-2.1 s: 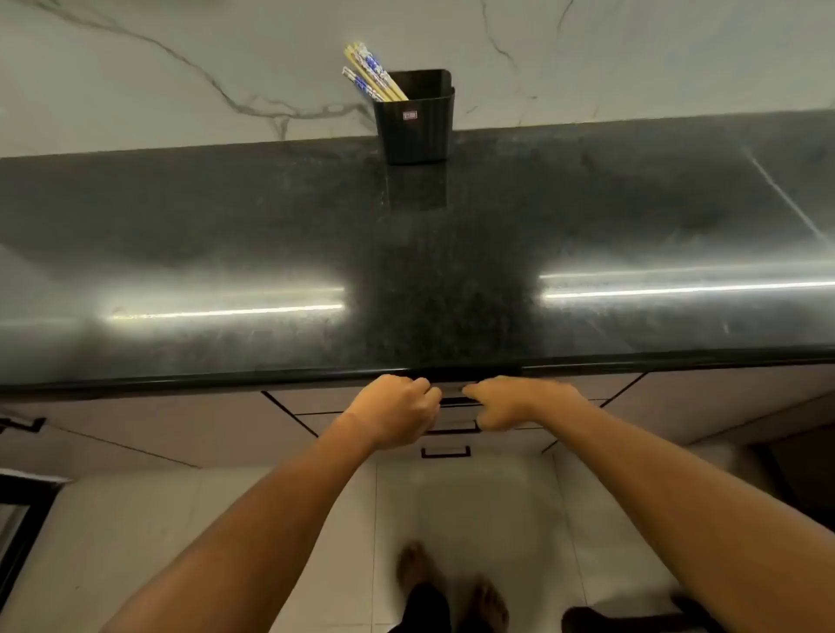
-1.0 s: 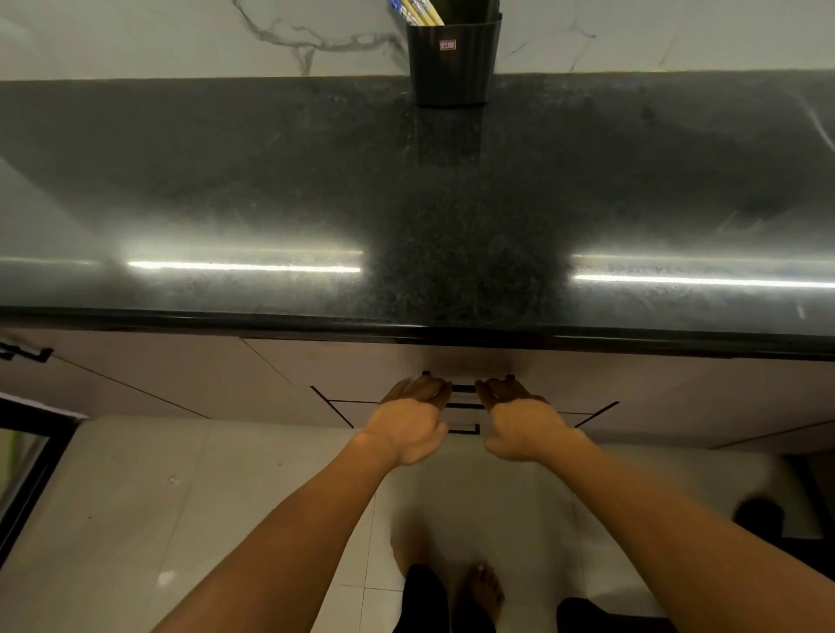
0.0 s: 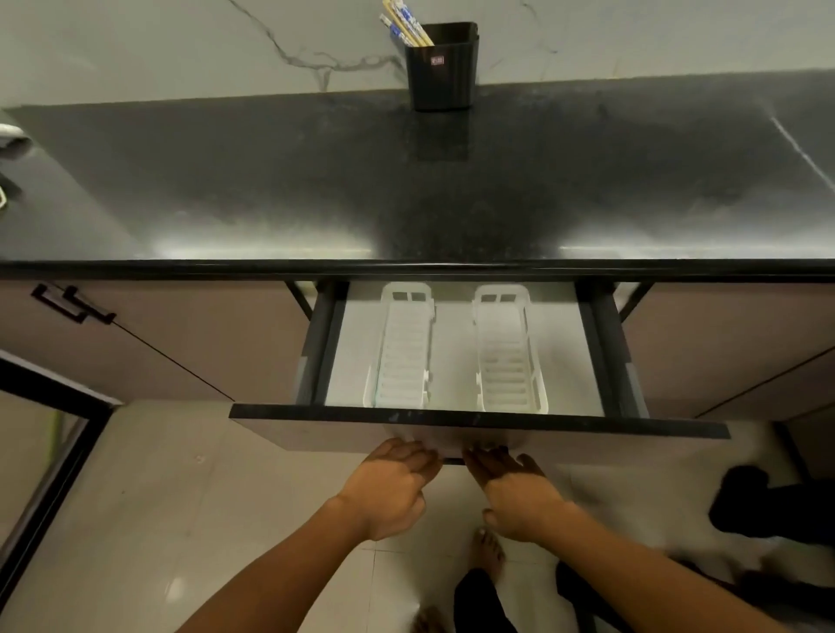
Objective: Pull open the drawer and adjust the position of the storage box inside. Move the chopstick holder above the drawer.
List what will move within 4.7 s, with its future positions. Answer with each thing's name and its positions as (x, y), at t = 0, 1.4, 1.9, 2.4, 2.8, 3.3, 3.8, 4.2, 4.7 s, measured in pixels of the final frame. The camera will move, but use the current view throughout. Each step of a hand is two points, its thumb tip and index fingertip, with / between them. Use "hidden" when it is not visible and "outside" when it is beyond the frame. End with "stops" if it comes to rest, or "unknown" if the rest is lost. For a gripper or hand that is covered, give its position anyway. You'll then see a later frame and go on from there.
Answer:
white slotted storage box: (402, 350) (402, 350) (401, 396) (426, 399) (426, 400) (427, 401) (435, 392) stops
white slotted storage box: (506, 351) (506, 351) (508, 400) (491, 402) (491, 402) (493, 405) (499, 393) stops
left hand: (419, 505)/(435, 475) (376, 357)/(361, 355) (367, 374)/(376, 378) (386, 380)/(400, 381) (388, 382)/(402, 381) (388, 388)/(401, 386) (393, 358)/(379, 343) (382, 256)/(374, 258) (389, 85)/(370, 78)
right hand: (483, 506)/(464, 444) (532, 372)/(539, 352) (530, 389)/(529, 380) (514, 392)/(511, 380) (505, 392)/(505, 380) (504, 397)/(500, 387) (498, 366)/(515, 342) (472, 275)/(502, 243) (472, 93)/(504, 74)

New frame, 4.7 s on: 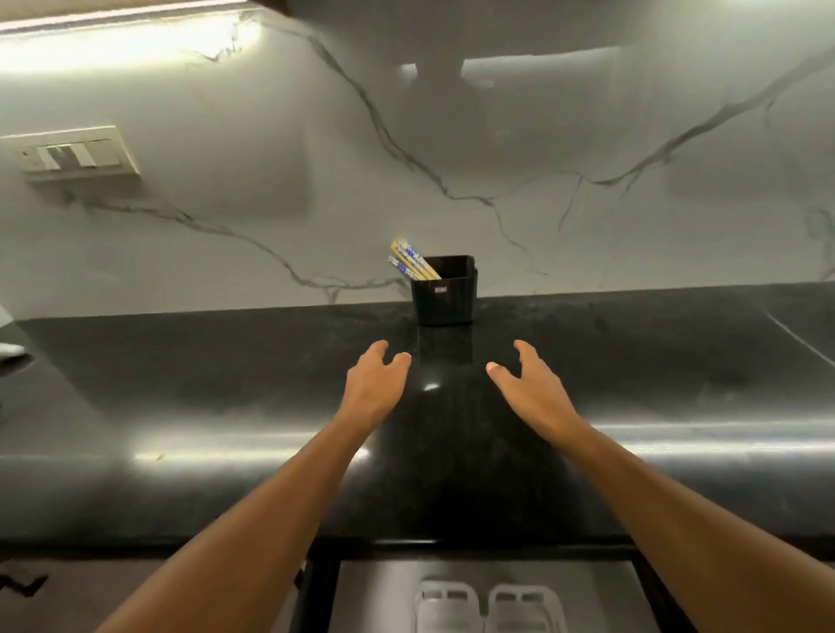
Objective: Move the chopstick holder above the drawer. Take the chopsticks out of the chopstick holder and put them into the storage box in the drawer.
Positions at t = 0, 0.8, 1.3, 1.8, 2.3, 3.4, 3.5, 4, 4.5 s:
black chopstick holder: (444, 292) (444, 292) (446, 290) (451, 323) (456, 404) (461, 461) (460, 461) (448, 457) (448, 457)
left hand: (405, 352)/(384, 336) (414, 298)/(407, 291) (423, 293)/(429, 284) (427, 339)/(432, 313) (418, 441)/(428, 396) (413, 497)/(420, 447) (411, 494)/(424, 453) (380, 454)/(401, 430) (371, 447)/(387, 426)
right hand: (491, 361)/(517, 335) (479, 285)/(487, 285) (470, 279)/(464, 279) (476, 327)/(482, 307) (490, 421)/(495, 383) (497, 493)/(514, 437) (499, 487)/(520, 438) (447, 417)/(448, 395) (433, 434)/(428, 409)

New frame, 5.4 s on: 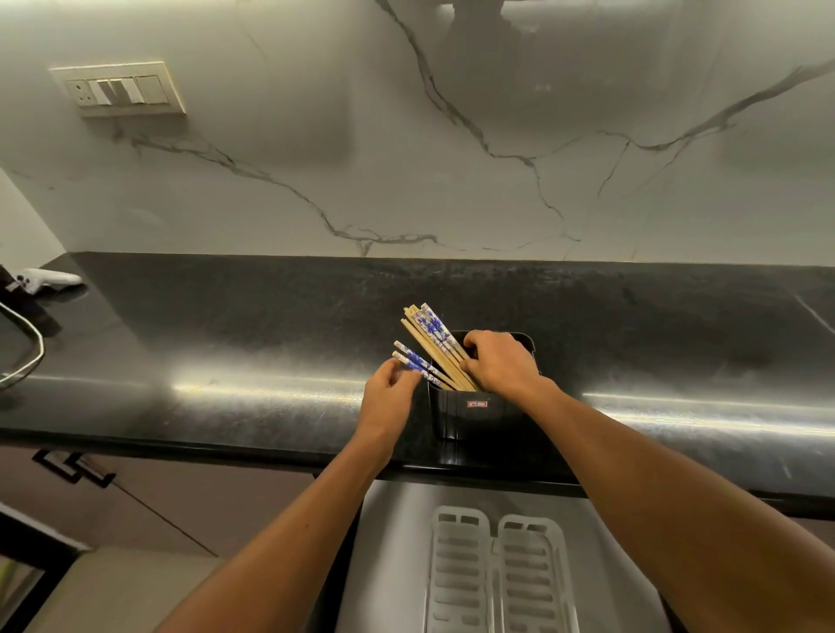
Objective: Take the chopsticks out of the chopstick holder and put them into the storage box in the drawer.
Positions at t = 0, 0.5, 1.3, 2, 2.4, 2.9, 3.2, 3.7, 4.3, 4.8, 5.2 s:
bunch of blue-patterned wooden chopsticks: (440, 351) (434, 345) (436, 342) (452, 346) (505, 260) (525, 365) (526, 382) (516, 379) (475, 372) (474, 308) (493, 333)
left hand: (416, 370)/(427, 361) (425, 352)/(432, 345) (423, 329)/(422, 343) (426, 325)/(432, 331) (458, 297)/(468, 304) (534, 387)/(548, 399) (535, 414)/(543, 428) (528, 407)/(536, 422) (500, 387)/(516, 397) (500, 318)/(519, 316) (517, 351)/(535, 354)
right hand: (459, 359)/(462, 350) (442, 359)/(443, 346) (432, 352)/(431, 344) (439, 341)/(440, 333) (500, 206)/(496, 212) (519, 299)/(510, 304) (533, 277)/(527, 283) (529, 270)/(522, 278) (650, 157)/(642, 175) (520, 380)/(521, 378) (540, 316)/(532, 318)

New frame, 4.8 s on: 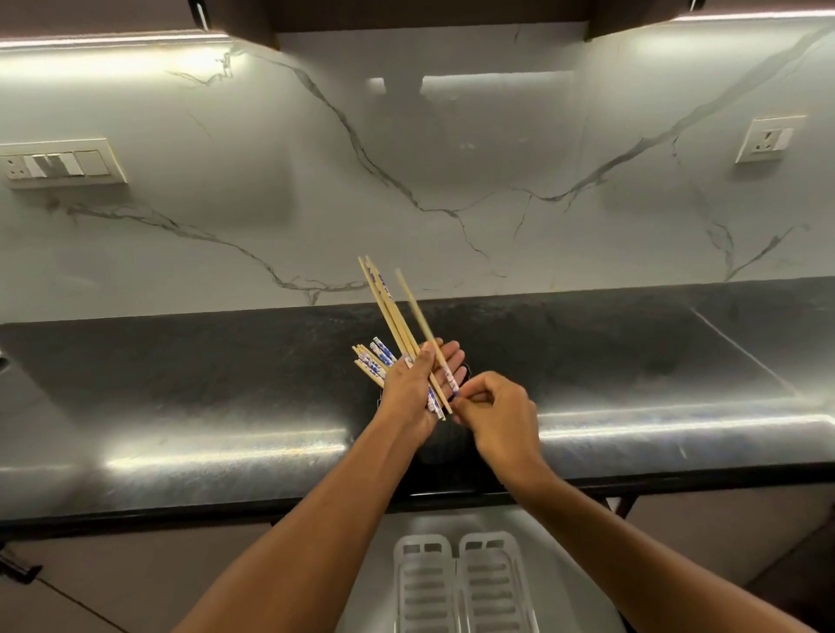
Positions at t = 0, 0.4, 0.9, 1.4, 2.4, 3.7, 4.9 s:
bunch of blue-patterned wooden chopsticks: (406, 339) (423, 359) (443, 378) (412, 379) (436, 372) (405, 346) (524, 360)
left hand: (433, 348)/(449, 344) (450, 374)/(464, 374) (459, 404)/(477, 405) (436, 390)/(453, 389) (453, 389)/(466, 389) (423, 348)/(436, 344) (529, 391)/(543, 399)
right hand: (454, 398)/(453, 396) (463, 342)/(457, 345) (453, 289)/(453, 292) (528, 216)/(529, 217) (452, 281)/(450, 280) (483, 353)/(482, 356) (497, 329)/(493, 328)

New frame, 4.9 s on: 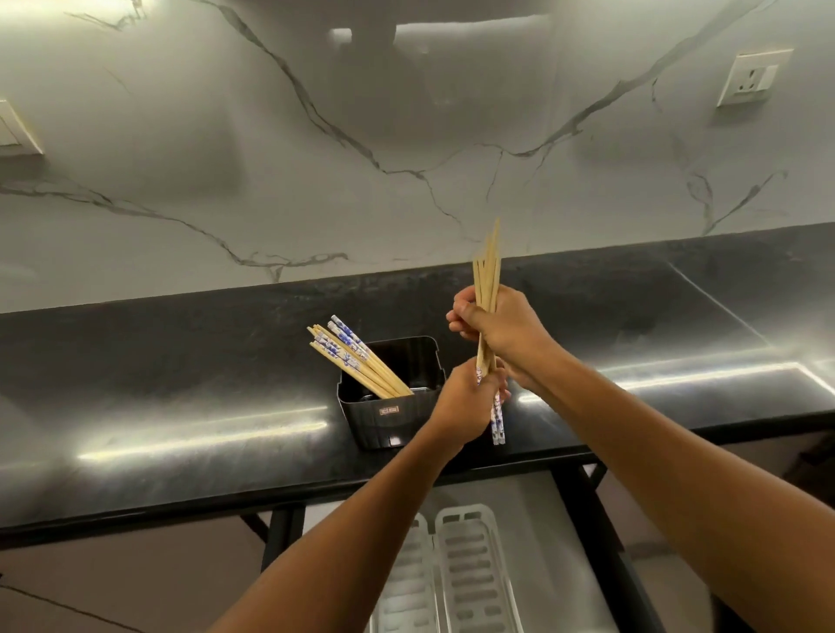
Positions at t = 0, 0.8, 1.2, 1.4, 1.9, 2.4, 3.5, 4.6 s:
bunch of blue-patterned wooden chopsticks: (489, 333) (501, 356) (495, 360) (493, 359) (488, 437) (483, 593) (474, 615) (460, 543)
bunch of blue-patterned wooden chopsticks: (361, 360) (361, 360) (361, 360) (361, 360) (361, 360) (361, 360) (361, 360) (345, 353)
left hand: (496, 366)/(511, 373) (504, 389)/(513, 394) (494, 396)/(503, 409) (495, 399)/(503, 412) (497, 497)/(503, 499) outside (478, 611)/(491, 600) (330, 347)/(336, 353)
right hand: (458, 302)/(454, 300) (487, 343)/(481, 344) (482, 349)/(476, 351) (481, 350)/(473, 357) (468, 422)/(458, 429) (466, 563)/(457, 560) (475, 550)/(463, 567) (364, 363)/(357, 360)

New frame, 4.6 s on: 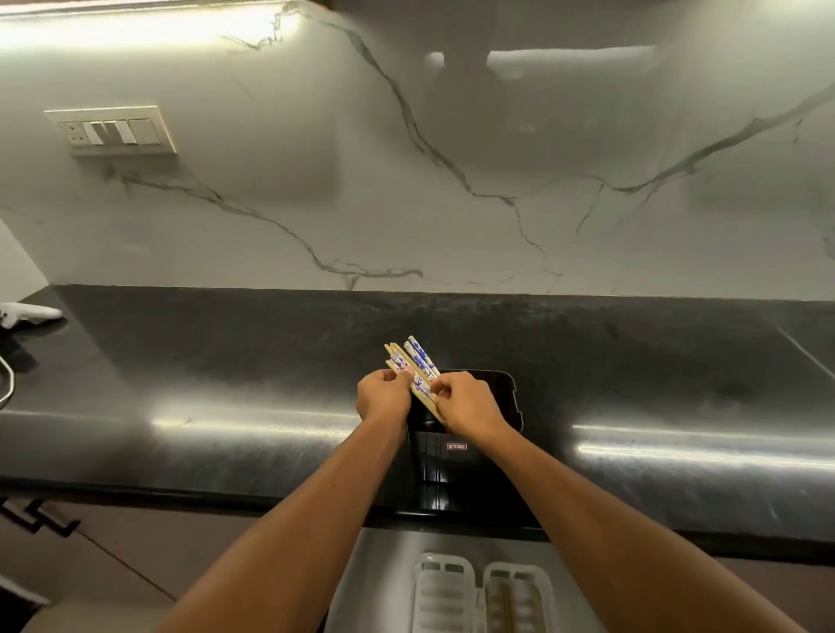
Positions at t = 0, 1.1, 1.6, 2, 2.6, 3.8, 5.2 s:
bunch of blue-patterned wooden chopsticks: (416, 376) (417, 374) (418, 376) (427, 382) (450, 379) (493, 389) (481, 364)
left hand: (405, 368)/(410, 376) (403, 370)/(406, 375) (404, 370)/(407, 373) (422, 366)/(427, 368) (440, 357)/(444, 351) (505, 413)/(520, 418) (494, 391)/(507, 390)
right hand: (438, 391)/(429, 386) (428, 416)/(433, 396) (426, 416)/(433, 403) (434, 410)/(435, 400) (444, 393)/(443, 387) (507, 339)/(497, 349) (499, 379)/(499, 384)

